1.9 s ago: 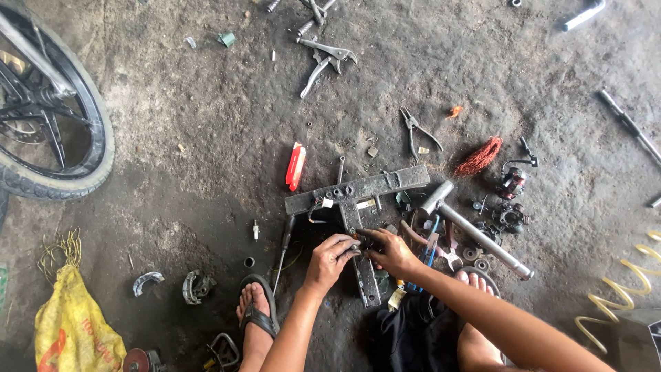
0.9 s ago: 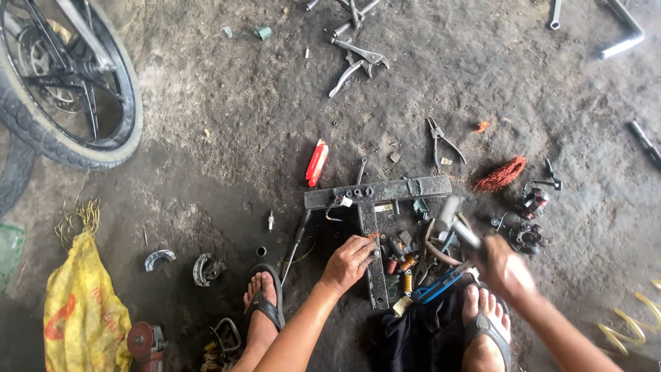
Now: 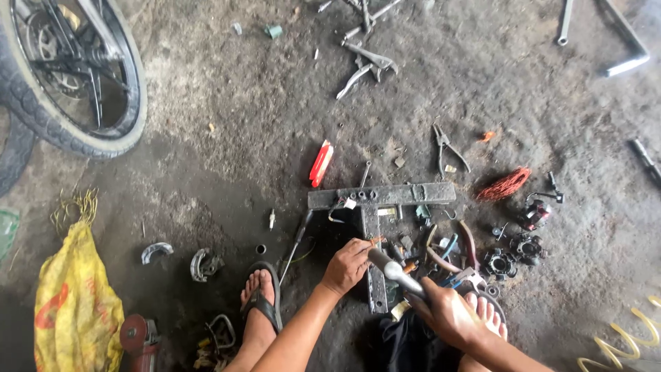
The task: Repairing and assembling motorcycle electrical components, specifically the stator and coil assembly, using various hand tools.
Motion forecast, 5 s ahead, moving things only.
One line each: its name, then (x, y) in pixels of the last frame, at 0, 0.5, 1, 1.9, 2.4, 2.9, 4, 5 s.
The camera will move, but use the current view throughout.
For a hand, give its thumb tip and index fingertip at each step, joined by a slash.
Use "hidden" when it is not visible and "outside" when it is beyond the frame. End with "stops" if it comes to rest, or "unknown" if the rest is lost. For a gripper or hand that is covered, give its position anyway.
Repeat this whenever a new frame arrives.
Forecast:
steel hammer with tubular handle: (407, 282) (420, 292) (426, 280) (407, 283) (412, 281) (425, 271) (399, 277) (419, 272)
left hand: (368, 260)/(372, 249) (370, 258)/(371, 245) (372, 248)/(369, 241) (370, 256)/(372, 245) (369, 254)/(368, 245) (363, 245)/(361, 239) (368, 256)/(365, 244) (375, 255)/(370, 248)
right hand: (414, 301)/(424, 294) (420, 301)/(429, 290) (423, 293)/(431, 289) (414, 302)/(424, 292) (415, 297)/(424, 291) (423, 284)/(430, 284) (404, 293)/(416, 286) (421, 288)/(428, 285)

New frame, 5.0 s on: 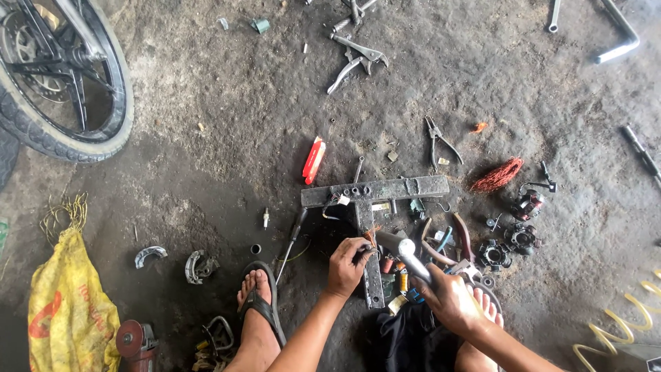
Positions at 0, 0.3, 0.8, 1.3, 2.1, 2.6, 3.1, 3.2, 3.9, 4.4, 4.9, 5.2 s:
steel hammer with tubular handle: (416, 267) (407, 277) (403, 278) (494, 240) (525, 249) stops
small copper wire coil: (371, 237) (368, 237) (367, 240) (369, 239) (400, 235) (420, 238) (421, 240) (420, 238) (425, 238) (424, 232) (428, 236) (432, 238)
short metal punch: (360, 252) (361, 257) (359, 259) (341, 241) (377, 241) (388, 238) (387, 239) (394, 243) (391, 238) (390, 238) (404, 249) (394, 245)
left hand: (371, 250)/(367, 242) (370, 254)/(366, 244) (367, 257)/(367, 246) (351, 235)/(351, 237) (405, 240)/(398, 241) (414, 240)/(416, 237) (415, 238)/(415, 237) (418, 238)/(416, 235) (417, 241)/(419, 238) (425, 240)/(417, 228) (422, 242)/(419, 235) (421, 245)/(422, 243)
right hand: (418, 282)/(425, 278) (411, 291)/(419, 282) (410, 294)/(418, 286) (490, 257)/(505, 262) (400, 253)/(399, 244) (428, 253)/(421, 246) (435, 254)/(426, 237) (421, 257)/(425, 236) (444, 245)/(430, 244) (438, 245)/(433, 241) (430, 256)/(443, 251) (453, 246)/(446, 246)

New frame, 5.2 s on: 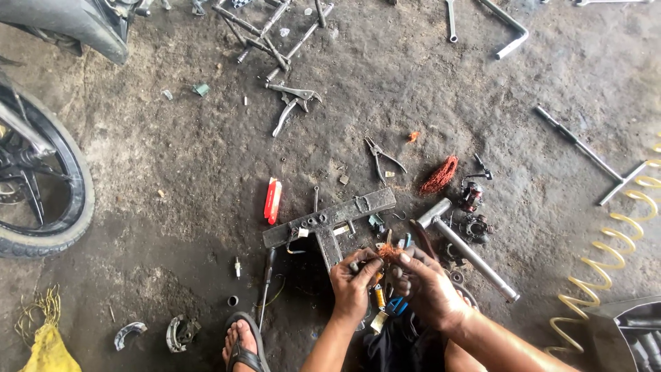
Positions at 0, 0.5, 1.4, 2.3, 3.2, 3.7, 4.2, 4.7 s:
small copper wire coil: (388, 252) (390, 251) (391, 255) (394, 258) (393, 259) (398, 257) (401, 256) (403, 265)
short metal punch: (354, 268) (357, 265) hidden (363, 266) (371, 266) (379, 264) (374, 265) (377, 273)
left hand: (378, 261)/(379, 260) (385, 259)/(380, 253) (389, 266)/(388, 256) (380, 261)/(375, 259) (384, 265)/(380, 258) (387, 263)/(384, 249) (398, 269)/(398, 241) (396, 272)/(401, 255)
right hand: (403, 256)/(399, 257) (401, 261)/(391, 256) (396, 266)/(399, 254) (412, 256)/(398, 260) (403, 264)/(396, 256) (417, 261)/(401, 254) (418, 256)/(403, 252) (404, 275)/(400, 253)

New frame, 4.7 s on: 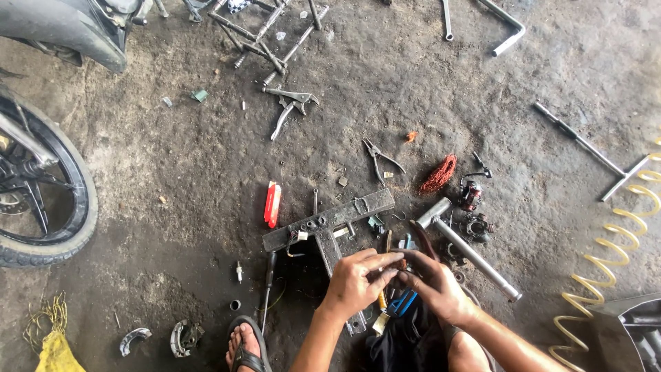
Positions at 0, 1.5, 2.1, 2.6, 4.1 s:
small copper wire coil: (402, 265) (397, 264) (395, 263) (397, 260) (372, 267)
short metal punch: (375, 274) (371, 280) (365, 266) (373, 272) (341, 252)
left hand: (394, 272)/(399, 255) (393, 276)/(391, 273) (392, 269)/(389, 262) (395, 265)/(390, 263) (362, 244)/(357, 247)
right hand: (403, 275)/(399, 253) (406, 272)/(404, 268) (400, 274)/(398, 252) (400, 269)/(404, 258) (389, 296)/(390, 282)

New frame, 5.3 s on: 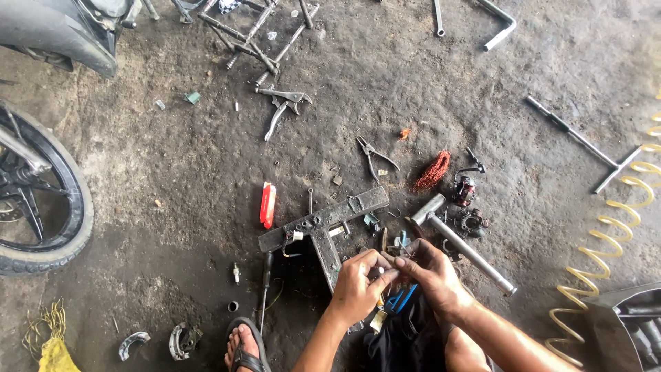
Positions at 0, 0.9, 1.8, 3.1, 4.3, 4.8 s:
small copper wire coil: (396, 265) (398, 264) (390, 258) (399, 248) (414, 253) (426, 246)
short metal punch: (376, 273) (382, 283) (365, 263) (372, 267) (385, 276) (386, 273)
left hand: (395, 272)/(387, 271) (398, 284)/(392, 280) (391, 269)/(389, 266) (391, 259)/(390, 262) (405, 272)/(410, 266) (403, 272)/(409, 265)
right hand: (398, 261)/(399, 256) (401, 255)/(403, 258) (408, 252)/(398, 252) (401, 259)/(403, 239) (426, 247)/(424, 237) (440, 239)/(434, 244)

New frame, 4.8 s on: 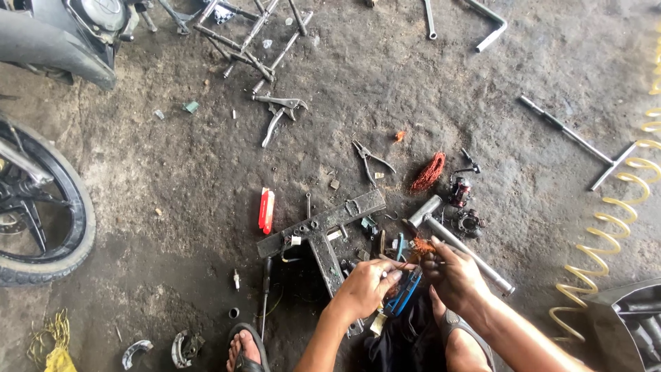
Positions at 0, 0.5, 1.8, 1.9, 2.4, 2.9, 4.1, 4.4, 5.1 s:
small copper wire coil: (422, 247) (432, 248) (422, 254) (421, 260) (425, 269) (467, 225) (400, 243) (395, 239) (419, 191)
short metal punch: (383, 275) (380, 271) (373, 274) (367, 269) (379, 266) (404, 284) hidden hidden hidden
left hand: (399, 273)/(406, 266) (400, 269)/(402, 264) (381, 257)/(378, 261) (375, 253)/(372, 255) (385, 251)/(380, 251) (423, 283)/(414, 294) (390, 239)/(397, 238) (391, 240)/(404, 246) (362, 224)/(363, 216)
right hand: (436, 239)/(430, 245) (441, 244)/(440, 249) (426, 252)/(431, 241) (430, 252)/(433, 243) (438, 266)/(433, 256) (483, 224)/(478, 218) (403, 258)/(400, 230) (400, 254)/(398, 228) (422, 197)/(436, 179)

